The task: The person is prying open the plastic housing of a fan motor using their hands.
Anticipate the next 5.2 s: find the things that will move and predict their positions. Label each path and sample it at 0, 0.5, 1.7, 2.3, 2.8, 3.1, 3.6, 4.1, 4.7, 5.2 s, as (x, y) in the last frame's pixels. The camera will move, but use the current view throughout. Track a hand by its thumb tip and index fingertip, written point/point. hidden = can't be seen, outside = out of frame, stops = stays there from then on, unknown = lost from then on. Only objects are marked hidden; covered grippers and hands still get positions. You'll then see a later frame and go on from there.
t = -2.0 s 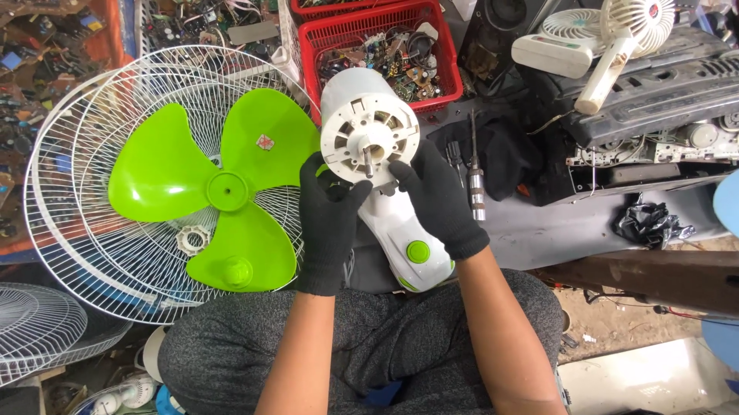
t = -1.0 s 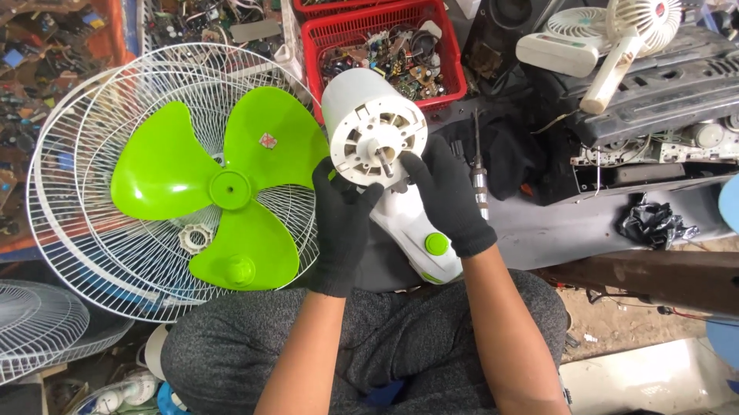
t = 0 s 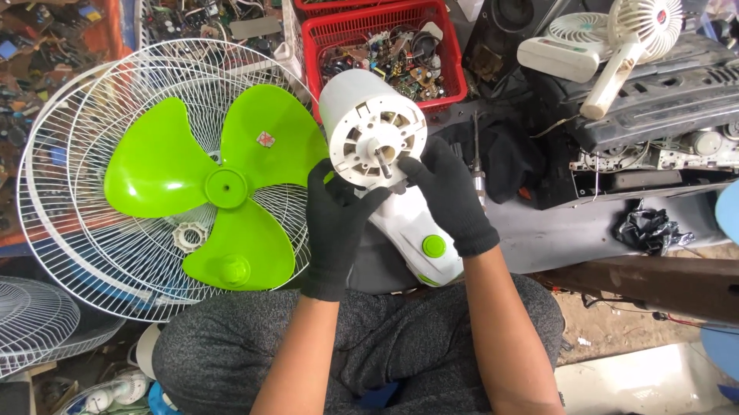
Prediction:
left hand: (392, 186)/(336, 158) (388, 182)/(339, 159) (391, 178)/(370, 186) (401, 180)/(380, 167) (372, 191)/(367, 198) (385, 199)/(357, 165) (387, 199)/(357, 164) (381, 197)/(357, 163) (395, 189)/(371, 193) (404, 144)/(345, 97)
right hand: (401, 154)/(418, 168) (395, 156)/(410, 172) (393, 159)/(406, 168) (394, 158)/(425, 110) (368, 192)/(427, 125) (379, 189)/(412, 152) (374, 190)/(407, 163) (369, 185)/(406, 163) (387, 176)/(419, 145) (395, 175)/(425, 154)

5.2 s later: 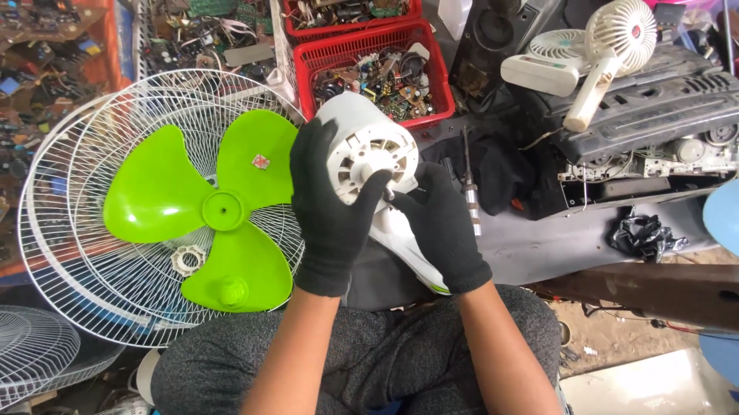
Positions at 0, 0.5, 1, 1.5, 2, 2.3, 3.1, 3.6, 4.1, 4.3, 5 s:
left hand: (391, 167)/(332, 126) (396, 161)/(353, 125) (388, 152)/(353, 118) (391, 158)/(359, 122) (393, 194)/(316, 150) (406, 181)/(307, 152) (405, 179)/(306, 154) (408, 179)/(304, 157) (397, 189)/(320, 162) (403, 193)/(324, 165) (396, 177)/(293, 156)
right hand: (386, 195)/(415, 174) (377, 193)/(400, 175) (379, 195)/(400, 178) (379, 197)/(399, 185) (383, 193)/(400, 182) (387, 192)/(398, 178) (401, 190)/(399, 184) (404, 189)/(402, 184) (399, 184)/(408, 153) (391, 190)/(402, 155) (383, 195)/(403, 147)

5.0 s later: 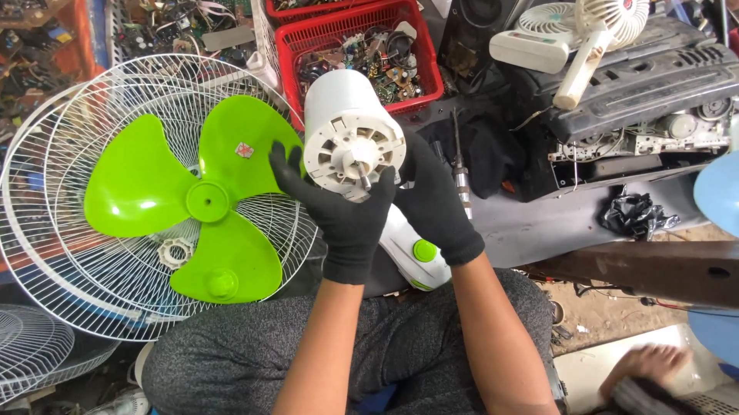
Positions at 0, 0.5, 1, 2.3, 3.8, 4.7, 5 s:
left hand: (383, 163)/(275, 146) (395, 173)/(326, 102) (385, 177)/(349, 110) (384, 182)/(349, 110) (406, 162)/(340, 103) (403, 173)/(356, 109) (408, 167)/(355, 112)
right hand: (370, 183)/(390, 133) (373, 187)/(390, 133) (392, 189)/(388, 133) (398, 169)/(390, 138) (421, 144)/(392, 180) (418, 146)/(393, 165) (413, 154)/(392, 165)

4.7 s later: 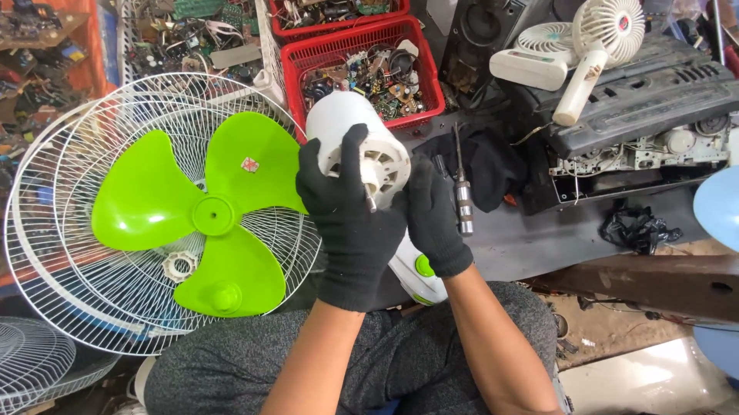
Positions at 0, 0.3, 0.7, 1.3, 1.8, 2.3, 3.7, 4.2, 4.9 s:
left hand: (405, 186)/(359, 125) (411, 180)/(358, 127) (396, 189)/(354, 126) (394, 194)/(352, 126) (392, 189)/(354, 125) (391, 192)/(352, 123) (391, 199)/(358, 130) (391, 203)/(355, 135) (398, 192)/(353, 124)
right hand: (421, 160)/(395, 177) (416, 167)/(394, 177) (426, 166)/(397, 188) (423, 160)/(405, 200) (414, 163)/(404, 206) (408, 165)/(398, 207) (404, 170)/(389, 171) (402, 169)/(389, 172) (401, 165)/(389, 177)

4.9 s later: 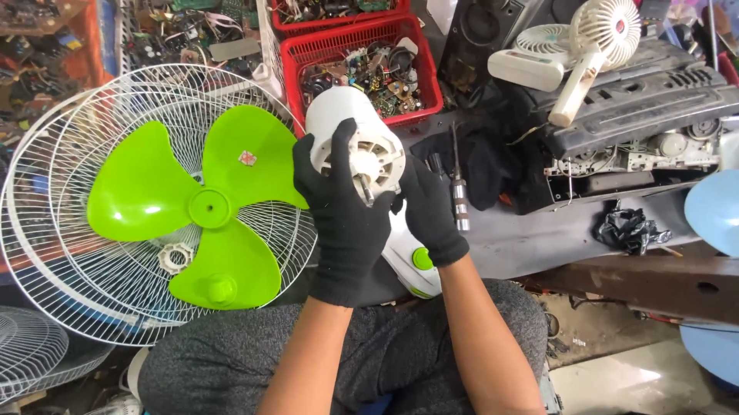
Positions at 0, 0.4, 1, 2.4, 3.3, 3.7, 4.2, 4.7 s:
left hand: (394, 189)/(350, 119) (383, 202)/(341, 124) (329, 215)/(320, 197) (374, 202)/(335, 173) (354, 221)/(330, 179) (371, 211)/(318, 177) (358, 217)/(320, 184) (352, 211)/(343, 205)
right hand: (397, 161)/(385, 173) (402, 171)/(399, 164) (373, 176)/(395, 151) (356, 204)/(393, 153) (338, 214)/(384, 163) (375, 178)/(396, 182) (385, 171)/(397, 181) (385, 169)/(395, 186)

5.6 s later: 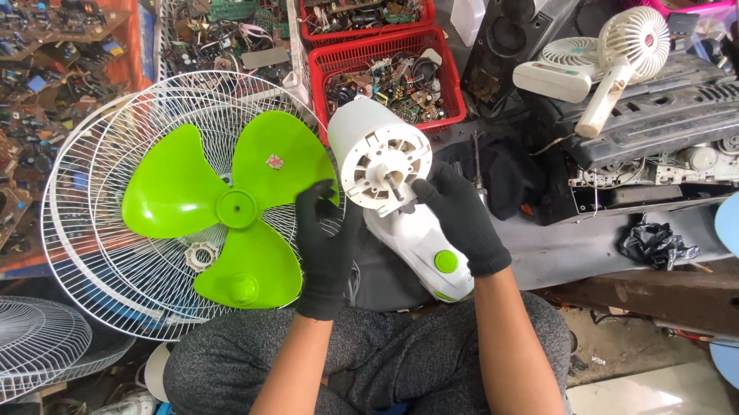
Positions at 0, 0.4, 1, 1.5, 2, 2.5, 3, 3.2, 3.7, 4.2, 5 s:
left hand: (363, 202)/(330, 183) (414, 213)/(385, 123) (406, 186)/(404, 129) (402, 201)/(411, 153) (398, 189)/(405, 148) (389, 188)/(405, 146) (380, 188)/(395, 143) (381, 185)/(395, 142) (383, 188)/(405, 146) (389, 181)/(405, 144) (400, 177)/(408, 139)
right hand: (405, 180)/(416, 190) (412, 188)/(419, 183) (410, 184)/(428, 185) (390, 210)/(413, 178) (388, 209)/(410, 185) (389, 214)/(412, 179) (387, 210)/(409, 190) (387, 207)/(408, 185) (390, 212)/(407, 192) (391, 210)/(408, 192) (432, 191)/(433, 173)

